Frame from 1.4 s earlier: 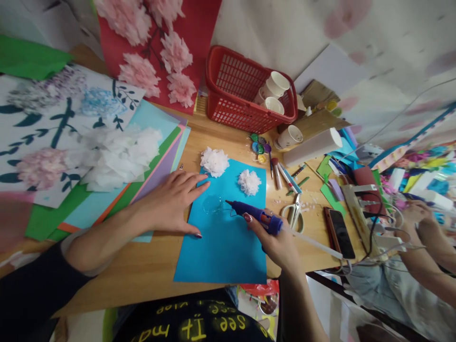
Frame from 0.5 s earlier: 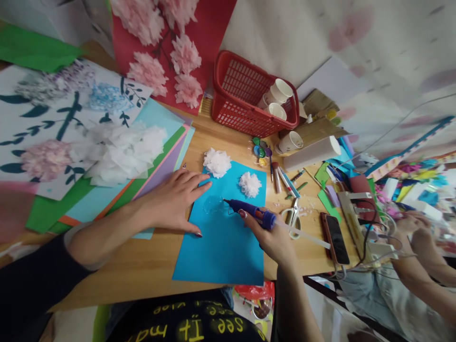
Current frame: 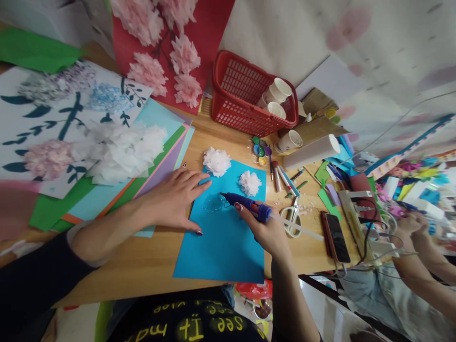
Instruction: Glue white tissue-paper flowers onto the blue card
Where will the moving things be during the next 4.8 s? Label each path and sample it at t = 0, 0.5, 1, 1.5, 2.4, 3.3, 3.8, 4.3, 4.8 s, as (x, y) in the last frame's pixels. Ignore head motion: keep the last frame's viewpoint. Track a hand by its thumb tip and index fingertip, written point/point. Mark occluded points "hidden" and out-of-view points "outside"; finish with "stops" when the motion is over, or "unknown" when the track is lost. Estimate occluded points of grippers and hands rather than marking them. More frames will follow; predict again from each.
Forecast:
blue hot glue gun: (252, 207) (252, 208) (247, 207) (248, 209) (245, 207) (245, 203) (249, 206) (240, 206) (246, 212)
right hand: (237, 206)/(246, 218) (239, 208)/(245, 221) (235, 207)/(240, 216) (232, 207)/(240, 220) (229, 205)/(238, 218) (233, 201)/(238, 216) (231, 203)/(237, 218) (228, 207)/(236, 220) (229, 210)/(239, 225)

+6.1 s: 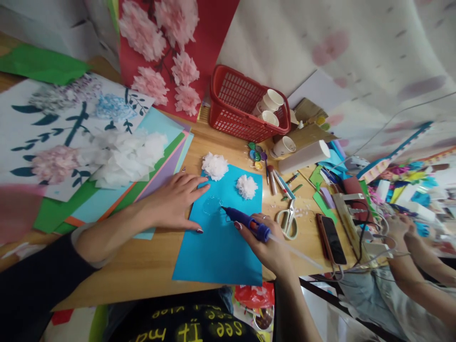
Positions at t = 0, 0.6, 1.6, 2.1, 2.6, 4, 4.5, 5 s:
blue hot glue gun: (250, 223) (237, 219) (264, 210) (269, 201) (270, 197) (341, 250) (358, 267) (330, 234)
left hand: (201, 231)/(210, 189) (199, 230)/(210, 189) (205, 226)/(214, 185) (202, 180)/(203, 183) (222, 190)/(224, 183) (227, 198)/(209, 205) (298, 231)/(305, 194) (249, 197)/(241, 196)
right hand: (236, 222)/(247, 237) (224, 219)/(235, 232) (254, 204)/(251, 220) (265, 193)/(255, 211) (271, 189)/(256, 212) (338, 240)/(323, 245) (359, 261)/(336, 257) (326, 226)/(315, 230)

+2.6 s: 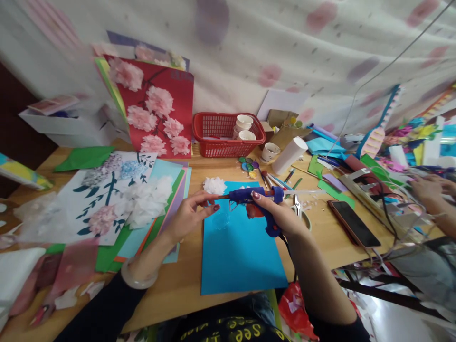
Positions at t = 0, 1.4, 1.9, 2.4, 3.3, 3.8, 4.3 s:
blue hot glue gun: (258, 199) (358, 230) (370, 241) (345, 218) stops
left hand: (218, 205)/(221, 198) (226, 210)/(214, 219) (295, 221)/(291, 188) (243, 204)/(237, 205) (289, 214)/(285, 216) (233, 195)/(228, 196) (185, 203)/(186, 199)
right hand: (251, 192)/(250, 213) (349, 220)/(340, 230) (366, 233)/(350, 237) (335, 210)/(331, 219) (293, 221)/(288, 205) (322, 212)/(317, 201) (348, 209)/(346, 190)

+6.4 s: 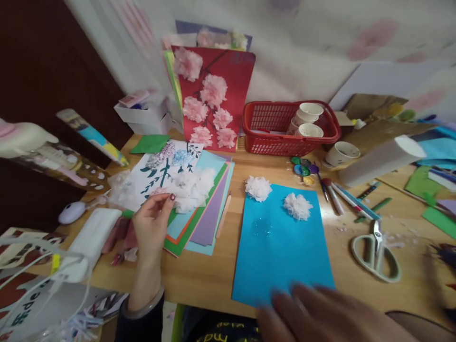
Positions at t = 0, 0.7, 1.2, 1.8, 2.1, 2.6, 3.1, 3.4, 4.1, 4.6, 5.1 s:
pointed wooden stick: (224, 216) (226, 202) (263, 182) (300, 195) (301, 196) (299, 197) (295, 199) (293, 200) (288, 201) (285, 207) (282, 209)
small white tissue piece: (167, 198) (182, 202) (195, 204) (258, 205) (261, 203) (260, 208) (260, 212) stops
left hand: (174, 197)/(171, 196) (185, 203)/(181, 198) (196, 206)/(190, 198) (253, 202)/(254, 202) (266, 205)/(261, 197) (261, 204)/(261, 203) (265, 214)/(270, 214) (261, 210)/(264, 208) (256, 210)/(260, 215) stops
right hand: (240, 254)/(235, 248) (218, 224)/(219, 226) (259, 180)/(263, 184) (314, 189)/(312, 192) (315, 191)/(313, 194) (311, 191)/(311, 195) (304, 195)/(303, 198) (299, 196)/(301, 199) (290, 199)/(293, 203) (285, 206)/(289, 208) (281, 208)/(285, 210)

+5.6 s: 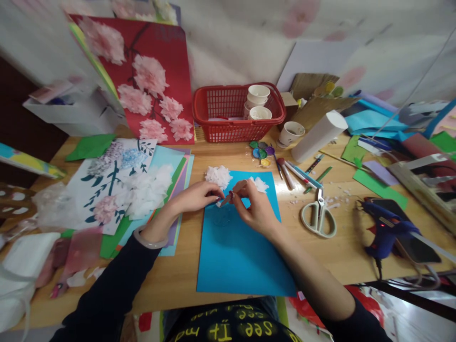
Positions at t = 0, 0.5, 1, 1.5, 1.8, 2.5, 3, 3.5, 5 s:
pointed wooden stick: (232, 195) (253, 185) (266, 187) (265, 188) (264, 193) (262, 197) (259, 200) (261, 199) (241, 197)
small white tissue piece: hidden hidden hidden (148, 187) (197, 194) (224, 203) (228, 210) (232, 214) (220, 203)
left hand: (218, 198)/(223, 202) (184, 177)/(191, 176) (155, 188)/(155, 186) (152, 184)/(150, 180) (196, 196)/(187, 194) (227, 201)/(227, 192) (232, 210)/(229, 202) (237, 218)/(237, 205) (222, 199)/(225, 202)
right hand: (233, 194)/(236, 197) (252, 184)/(257, 186) (265, 181)/(262, 187) (263, 184)/(260, 189) (269, 186)/(265, 190) (263, 194)/(261, 196) (262, 196)/(260, 198) (261, 195)/(260, 198) (238, 198)/(239, 200)

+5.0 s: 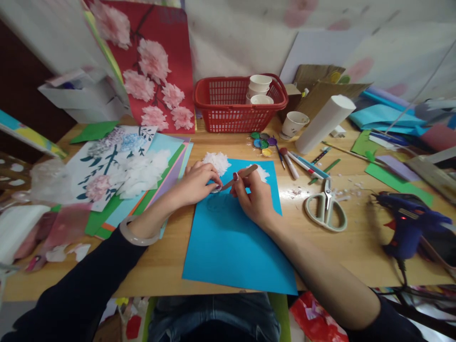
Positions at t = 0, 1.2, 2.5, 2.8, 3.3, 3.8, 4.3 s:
pointed wooden stick: (237, 178) (248, 175) (257, 170) (256, 171) (250, 178) (247, 177) (247, 175)
small white tissue piece: hidden hidden (138, 154) (135, 155) (207, 202) (215, 194) (217, 194)
left hand: (218, 184)/(222, 188) (201, 194)/(218, 180) (141, 149)/(145, 147) (139, 147)/(141, 147) (212, 194)/(210, 196) (221, 188)/(218, 191) (222, 194)/(223, 191)
right hand: (233, 178)/(235, 182) (245, 173)/(244, 176) (257, 165)/(254, 171) (255, 166)/(252, 172) (248, 174)/(245, 181) (245, 172)/(243, 179) (246, 169)/(245, 176)

